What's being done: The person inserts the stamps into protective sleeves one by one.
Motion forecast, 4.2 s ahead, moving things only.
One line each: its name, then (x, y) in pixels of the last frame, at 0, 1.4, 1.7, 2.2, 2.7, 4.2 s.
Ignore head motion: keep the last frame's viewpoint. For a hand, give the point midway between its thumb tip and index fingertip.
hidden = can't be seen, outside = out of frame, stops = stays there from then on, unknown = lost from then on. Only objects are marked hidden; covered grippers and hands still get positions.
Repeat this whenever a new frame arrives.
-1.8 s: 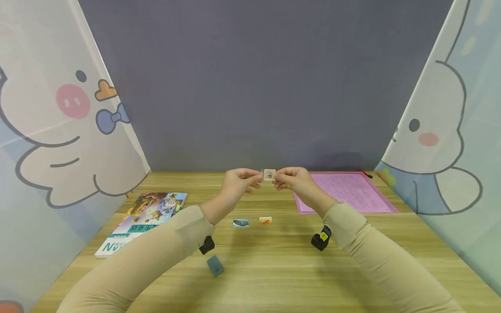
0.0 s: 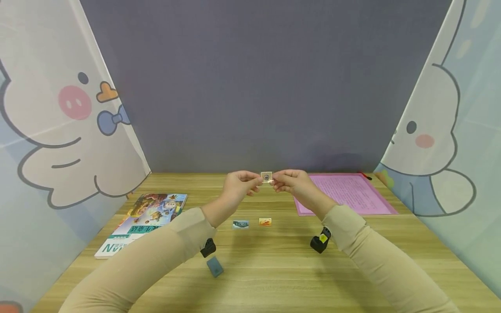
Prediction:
small stamp with a dark emblem in a clear sleeve: (267, 177) (273, 183) (277, 188) (283, 199) (286, 210) (291, 221)
left hand: (262, 180) (268, 187) (271, 192) (279, 205) (282, 217) (284, 227)
right hand: (271, 179) (279, 183) (283, 188) (288, 200) (293, 215) (297, 225)

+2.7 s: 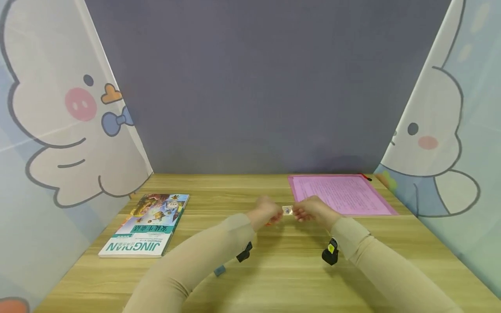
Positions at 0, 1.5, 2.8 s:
small stamp with a dark emblem in a clear sleeve: (287, 210) (292, 220) (291, 221)
left hand: (283, 217) (284, 226) (284, 203)
right hand: (293, 215) (298, 225) (306, 197)

